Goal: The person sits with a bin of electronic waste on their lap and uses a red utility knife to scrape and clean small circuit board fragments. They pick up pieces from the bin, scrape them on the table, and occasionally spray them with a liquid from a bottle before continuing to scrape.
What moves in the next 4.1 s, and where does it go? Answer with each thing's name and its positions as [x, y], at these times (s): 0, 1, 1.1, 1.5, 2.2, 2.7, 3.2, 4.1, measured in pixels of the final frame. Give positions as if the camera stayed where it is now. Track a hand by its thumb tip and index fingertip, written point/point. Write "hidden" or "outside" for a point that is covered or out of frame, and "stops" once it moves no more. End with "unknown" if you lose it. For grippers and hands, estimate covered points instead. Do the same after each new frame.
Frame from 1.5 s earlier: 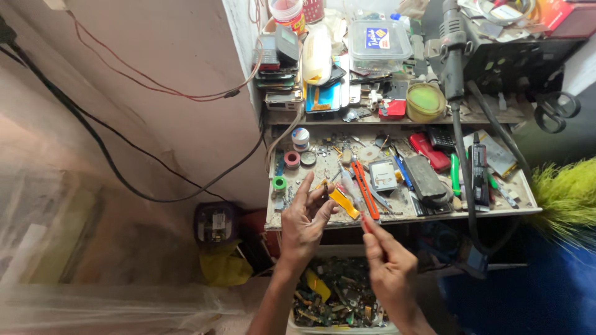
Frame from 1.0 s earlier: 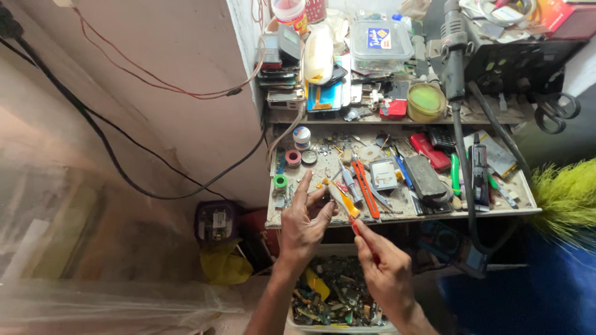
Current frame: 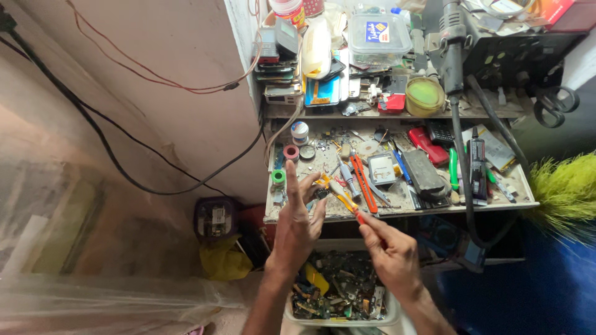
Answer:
red and white toothbrush: [359, 217] [363, 216] [363, 216] [348, 219] [371, 212] [348, 227] [347, 226] [366, 219]
left hand: [324, 202]/[288, 163] [330, 201]/[287, 164] [329, 199]/[290, 167] [333, 201]/[287, 170] [317, 193]/[316, 181] [316, 195]/[324, 192] [314, 194]/[321, 189] [323, 201]/[311, 177]
right hand: [361, 232]/[360, 215] [368, 229]/[365, 215] [367, 232]/[363, 215] [353, 235]/[351, 216] [373, 230]/[372, 210] [353, 238]/[352, 216] [352, 240]/[351, 220] [374, 234]/[370, 215]

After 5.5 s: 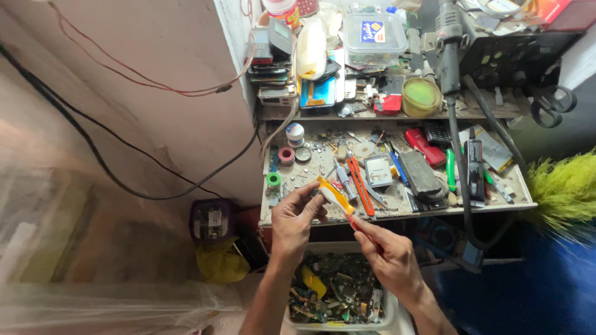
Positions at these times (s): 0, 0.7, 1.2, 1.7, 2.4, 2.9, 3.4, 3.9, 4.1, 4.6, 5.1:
red and white toothbrush: [353, 223] [359, 222] [382, 207] [363, 227] [356, 169] [364, 179] stops
small dark circuit board fragment: [316, 194] [322, 202] [326, 203] [323, 206] [323, 196] [331, 207] [330, 208] [329, 203] [329, 203] [330, 202] [334, 197]
left hand: [321, 199]/[321, 185] [327, 209]/[327, 195] [326, 209]/[326, 196] [327, 212]/[324, 198] [329, 206]/[318, 193] [340, 217]/[328, 203] [338, 217]/[328, 204] [329, 213]/[320, 194] [328, 211]/[321, 194] [325, 208]/[321, 191] [328, 204]/[327, 185]
right hand: [360, 237]/[357, 218] [370, 238]/[365, 219] [389, 222]/[383, 206] [375, 240]/[367, 225] [366, 188]/[367, 170] [344, 203]/[336, 191] [343, 207]/[336, 195] [341, 214]/[339, 204] [339, 215]/[340, 206] [336, 218]/[342, 206] [339, 212]/[344, 196]

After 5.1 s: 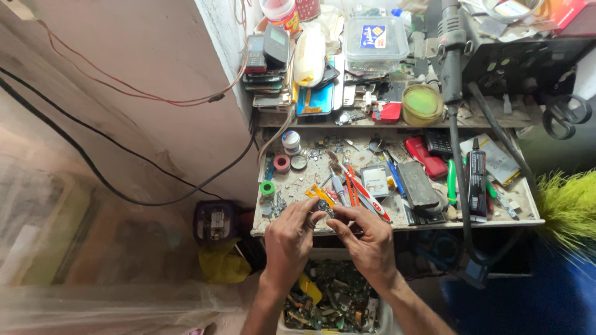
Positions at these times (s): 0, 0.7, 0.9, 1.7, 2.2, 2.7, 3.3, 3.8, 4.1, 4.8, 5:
small dark circuit board fragment: [325, 208] [422, 124] [424, 123] [423, 85] hidden hidden hidden hidden hidden hidden hidden
clear plastic lid with blue label: [374, 37] [374, 37] [383, 29] [383, 1] outside hidden hidden hidden hidden hidden hidden
left hand: [319, 216]/[317, 197] [388, 82]/[386, 65] [413, 70]/[403, 53] outside/[380, 10] outside/[368, 5] [398, 91]/[395, 72] [316, 303]/[316, 290] [322, 319]/[314, 305] [316, 318]/[313, 313] [332, 309]/[330, 291] [335, 306]/[334, 288]
right hand: [330, 224]/[336, 206] [424, 139]/[434, 128] [426, 137]/[436, 126] [425, 95]/[432, 88] [397, 29]/[404, 21] [443, 221]/[441, 213] [371, 307]/[368, 293] [364, 318]/[361, 315] [352, 300]/[350, 294] [348, 298]/[349, 292] [348, 300]/[346, 289]

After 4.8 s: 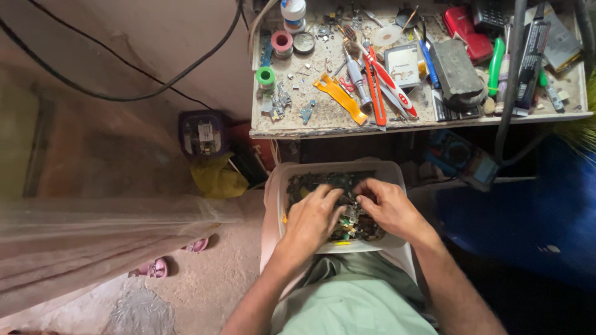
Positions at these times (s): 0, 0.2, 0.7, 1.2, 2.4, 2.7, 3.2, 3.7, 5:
narrow circuit board fragment with silver parts: hidden [352, 201] [343, 204] [353, 205] [354, 208] [354, 207] [344, 204] [341, 192] [347, 205]
left hand: [344, 208]/[341, 191] [347, 205]/[346, 188] [335, 207]/[334, 203] [345, 215]/[343, 205] [337, 226]/[346, 210] [353, 228]/[350, 213] [335, 205]/[338, 204] [328, 192]/[336, 195] [339, 214]/[340, 200]
right hand: [359, 199]/[360, 194] [359, 200]/[358, 190] [364, 193]/[360, 179] [364, 212]/[356, 196] [368, 206]/[354, 192] [367, 203]/[354, 190] [358, 205]/[349, 191] [356, 208]/[348, 203] [359, 202]/[348, 196]

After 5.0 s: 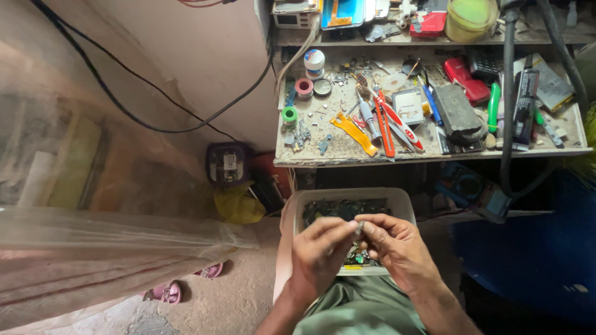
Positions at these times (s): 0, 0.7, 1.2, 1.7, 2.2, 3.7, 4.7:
narrow circuit board fragment with silver parts: [359, 229] [358, 230] [355, 234] [356, 230] [361, 197] [345, 150] [348, 151]
red-orange utility knife: [384, 125] [384, 125] [384, 125] [384, 125] [384, 125] [406, 75] [407, 163]
left hand: [352, 236]/[353, 223] [345, 254]/[356, 231] [347, 242]/[348, 232] [340, 249]/[351, 229] [359, 213]/[355, 198] [344, 166]/[343, 151] [347, 166]/[343, 154]
right hand: [370, 227]/[360, 222] [371, 230]/[358, 219] [368, 232]/[359, 223] [369, 228]/[356, 220] [372, 191]/[361, 184] [425, 103]/[404, 97] [379, 157]/[380, 147]

